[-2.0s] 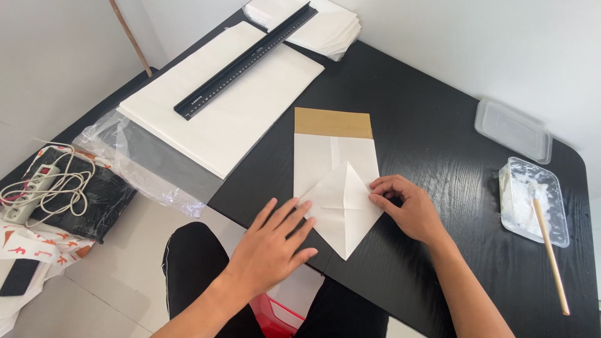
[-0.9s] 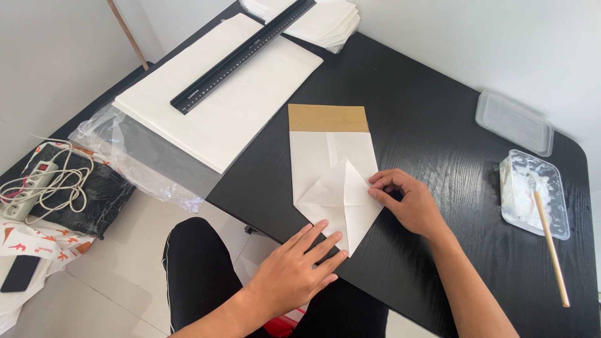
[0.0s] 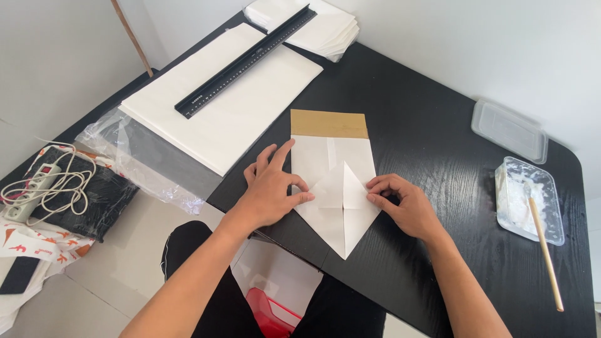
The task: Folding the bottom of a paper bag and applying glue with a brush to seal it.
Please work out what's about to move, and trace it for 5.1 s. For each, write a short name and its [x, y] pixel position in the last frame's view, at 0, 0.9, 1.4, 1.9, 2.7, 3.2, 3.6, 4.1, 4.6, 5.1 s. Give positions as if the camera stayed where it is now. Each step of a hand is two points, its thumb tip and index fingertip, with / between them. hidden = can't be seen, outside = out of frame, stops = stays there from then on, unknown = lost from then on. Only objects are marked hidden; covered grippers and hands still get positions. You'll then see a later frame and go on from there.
left hand: [314, 196]/[305, 193] [338, 163]/[335, 167] [329, 171]/[331, 163] [327, 227]/[328, 221] [306, 206]/[312, 192] [318, 187]/[315, 190] [322, 186]/[324, 181] [357, 187]/[362, 180] [358, 182]/[366, 179] [353, 173]/[359, 170]

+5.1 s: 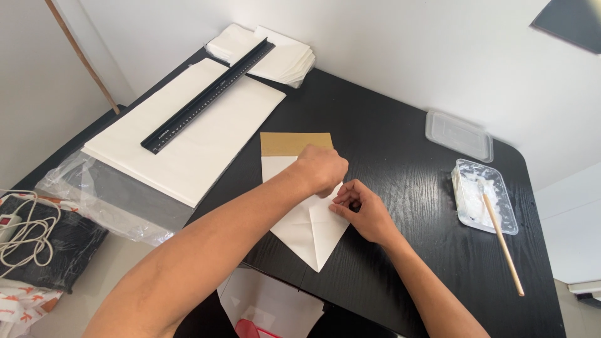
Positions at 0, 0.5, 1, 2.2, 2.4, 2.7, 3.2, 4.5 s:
left hand: [321, 188]/[326, 184] [321, 176]/[318, 174] [308, 176]/[311, 177] [292, 200]/[297, 196] [293, 202]/[298, 199] [290, 211]/[296, 210] [294, 216]/[300, 215] [286, 203]/[291, 200]
right hand: [331, 210]/[339, 198] [331, 210]/[337, 198] [331, 209]/[335, 198] [329, 202]/[327, 199] [329, 202]/[326, 199] [329, 203]/[325, 202] [329, 208]/[323, 208] [331, 208]/[329, 200]

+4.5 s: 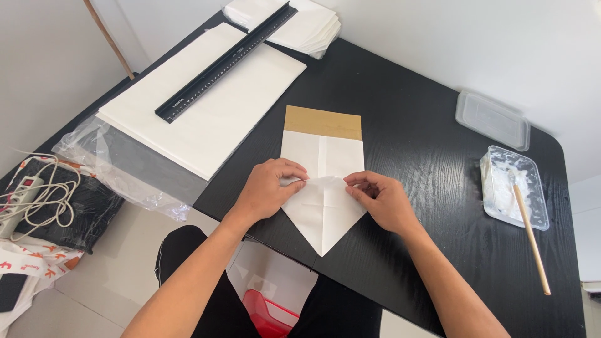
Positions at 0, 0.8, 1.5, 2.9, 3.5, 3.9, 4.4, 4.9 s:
left hand: [303, 183]/[308, 180] [306, 185]/[311, 180] [306, 195]/[312, 195] [315, 248]/[308, 219] [326, 274]/[314, 261] [303, 196]/[308, 181] [304, 199]/[311, 194] [306, 201]/[313, 204]
right hand: [350, 192]/[348, 182] [336, 199]/[337, 181] [345, 196]/[339, 190] [346, 196]/[343, 177] [346, 195]/[341, 182] [347, 196]/[342, 186] [346, 197]/[339, 193] [345, 207]/[337, 212]

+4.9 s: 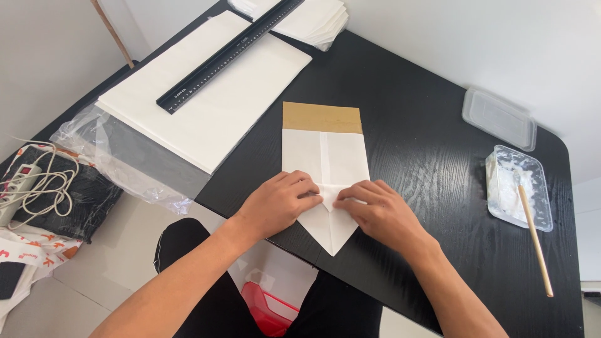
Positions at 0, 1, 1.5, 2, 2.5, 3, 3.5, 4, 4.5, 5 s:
wooden-handled glue brush: [532, 231] [532, 231] [566, 217] [591, 191] [600, 210] [496, 215] [411, 240] [400, 239] stops
left hand: [310, 197]/[317, 201] [306, 196]/[322, 194] [308, 196]/[319, 189] [308, 194]/[319, 186] [307, 193]/[318, 183] [306, 190]/[318, 180] [304, 190]/[319, 167] [304, 190]/[316, 157] stops
right hand: [349, 204]/[341, 208] [434, 245]/[447, 231] [575, 224]/[588, 217] outside/[588, 195] outside [532, 233]/[524, 232] [437, 258]/[430, 251] [423, 256]/[418, 247] [424, 255]/[421, 247] [417, 255]/[416, 248]

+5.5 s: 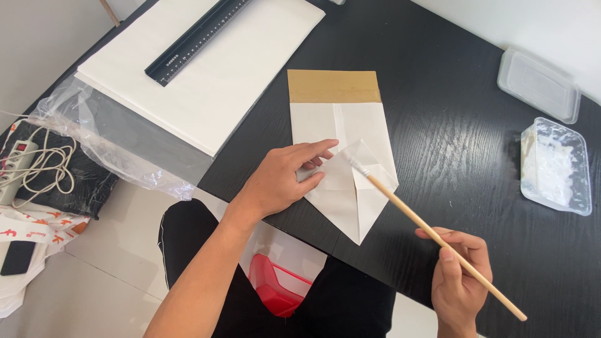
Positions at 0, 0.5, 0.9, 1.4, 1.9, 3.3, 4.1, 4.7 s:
wooden-handled glue brush: [428, 231] [426, 231] [422, 235] [424, 234] [427, 231] [430, 233] [468, 219] [498, 131]
right hand: [447, 248]/[445, 239] [444, 249]/[442, 240] [440, 249]/[436, 241] [443, 250]/[438, 241] [447, 249]/[445, 240] [446, 250]/[447, 242] [485, 235]/[485, 223] [509, 127]/[506, 128]

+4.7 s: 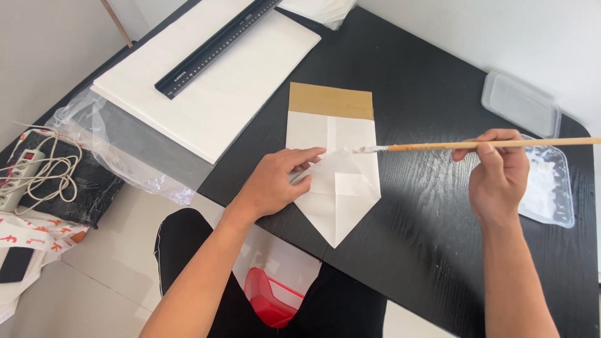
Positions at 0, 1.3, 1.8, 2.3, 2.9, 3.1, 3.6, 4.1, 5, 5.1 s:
wooden-handled glue brush: [474, 145] [470, 155] [470, 158] [469, 157] [468, 155] [470, 158] [467, 141] [453, 115] stops
right hand: [484, 141]/[481, 142] [478, 153]/[477, 152] [475, 155]/[475, 155] [476, 156]/[477, 155] [473, 155]/[473, 152] [477, 157]/[479, 156] [490, 133]/[482, 140] [465, 100]/[456, 113] stops

